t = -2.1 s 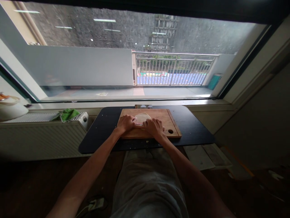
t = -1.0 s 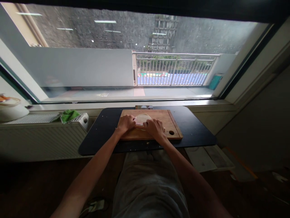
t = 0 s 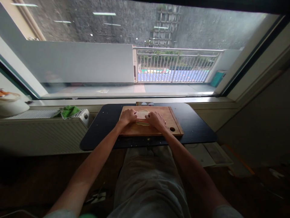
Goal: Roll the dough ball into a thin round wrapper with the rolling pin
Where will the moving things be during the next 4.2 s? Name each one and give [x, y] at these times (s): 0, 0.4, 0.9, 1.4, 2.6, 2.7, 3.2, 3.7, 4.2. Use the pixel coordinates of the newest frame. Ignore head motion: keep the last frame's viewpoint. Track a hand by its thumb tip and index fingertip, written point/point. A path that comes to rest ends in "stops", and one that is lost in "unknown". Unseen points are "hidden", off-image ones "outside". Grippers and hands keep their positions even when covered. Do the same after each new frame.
wooden rolling pin: [143, 121] [142, 123] [144, 120] [142, 122] [143, 117] [143, 117] [143, 121] [143, 117] [144, 114]
left hand: [137, 113]/[135, 117] [137, 114]/[136, 117] [138, 110]/[136, 115] [137, 115]/[135, 119] [135, 110]/[134, 114] [136, 111]/[134, 114] [136, 113]/[134, 117] [136, 108]/[134, 112] [136, 106]/[135, 109]
right hand: [147, 115]/[149, 119] [146, 119]/[148, 122] [149, 111]/[150, 114] [147, 117]/[149, 120] [148, 107]/[150, 111] [148, 108]/[150, 111] [149, 114]/[151, 117] [149, 108]/[151, 112] [151, 104]/[152, 108]

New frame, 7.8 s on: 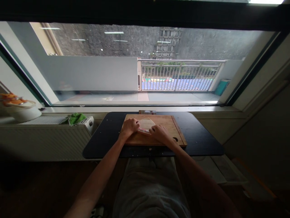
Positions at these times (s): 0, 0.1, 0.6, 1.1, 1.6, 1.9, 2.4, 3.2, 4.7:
wooden rolling pin: [145, 131] [145, 132] [145, 131] [146, 128] [146, 128] [144, 127] [154, 107] stops
left hand: [138, 121]/[137, 124] [138, 122]/[136, 125] [137, 125]/[135, 128] [137, 123]/[136, 127] [138, 121]/[136, 125] [139, 116]/[137, 120] [138, 115]/[137, 116] [144, 123]/[146, 115] [147, 124]/[142, 120]
right hand: [150, 129]/[152, 133] [151, 127]/[153, 131] [152, 119]/[153, 122] [152, 114]/[152, 118] [150, 116]/[151, 119] [147, 128]/[149, 126] [157, 114]/[159, 114] stops

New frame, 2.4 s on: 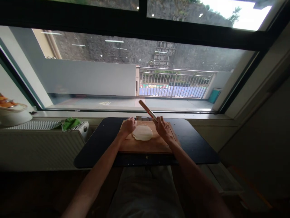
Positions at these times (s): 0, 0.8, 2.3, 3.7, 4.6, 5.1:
wooden rolling pin: [151, 114] [151, 112] [151, 112] [146, 127] [145, 129] [145, 132]
left hand: [135, 121]/[134, 122] [140, 130]/[142, 122] [143, 131]/[139, 127] [137, 119]/[136, 121] [137, 125]/[135, 128] [136, 127]/[135, 129]
right hand: [154, 121]/[156, 120] [155, 119]/[155, 119] [154, 120]/[154, 120] [149, 118]/[151, 122] [150, 123]/[151, 125] [150, 125]/[151, 129]

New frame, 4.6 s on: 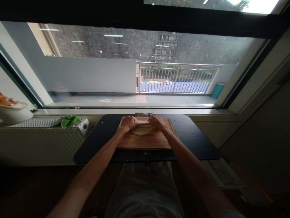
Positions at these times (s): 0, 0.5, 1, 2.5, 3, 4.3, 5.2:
wooden rolling pin: [145, 125] [145, 127] [145, 129] [144, 130] stops
left hand: [136, 121]/[135, 124] [136, 123]/[135, 125] [135, 125]/[134, 128] [136, 125]/[135, 128] [136, 125]/[134, 128] [136, 128]/[134, 131] [137, 126]/[135, 129]
right hand: [149, 119]/[151, 121] [150, 121]/[151, 125] [149, 123]/[151, 126] [148, 124]/[150, 127] [148, 125]/[150, 128] [148, 128]/[149, 131] [147, 126]/[149, 129]

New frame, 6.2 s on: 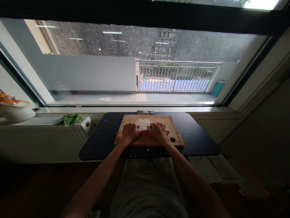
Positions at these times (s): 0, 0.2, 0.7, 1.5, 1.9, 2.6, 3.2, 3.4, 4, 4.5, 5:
wooden rolling pin: [145, 132] [146, 131] [146, 129] [146, 127] [147, 127] [147, 125] [147, 125] [146, 125] [146, 123] stops
left hand: [139, 126]/[137, 129] [139, 125]/[137, 128] [139, 125]/[137, 126] [139, 119]/[137, 121] [139, 118]/[138, 121] [139, 117]/[138, 120] [138, 117]/[136, 116] [139, 117]/[136, 115] [138, 114]/[136, 114] stops
right hand: [149, 126]/[151, 128] [149, 125]/[151, 128] [149, 123]/[151, 126] [149, 118]/[151, 121] [149, 117]/[151, 120] [149, 115]/[149, 118] [150, 113]/[150, 116] [151, 116]/[151, 117] [150, 115]/[151, 115] [151, 113]/[151, 114] [151, 111]/[151, 112]

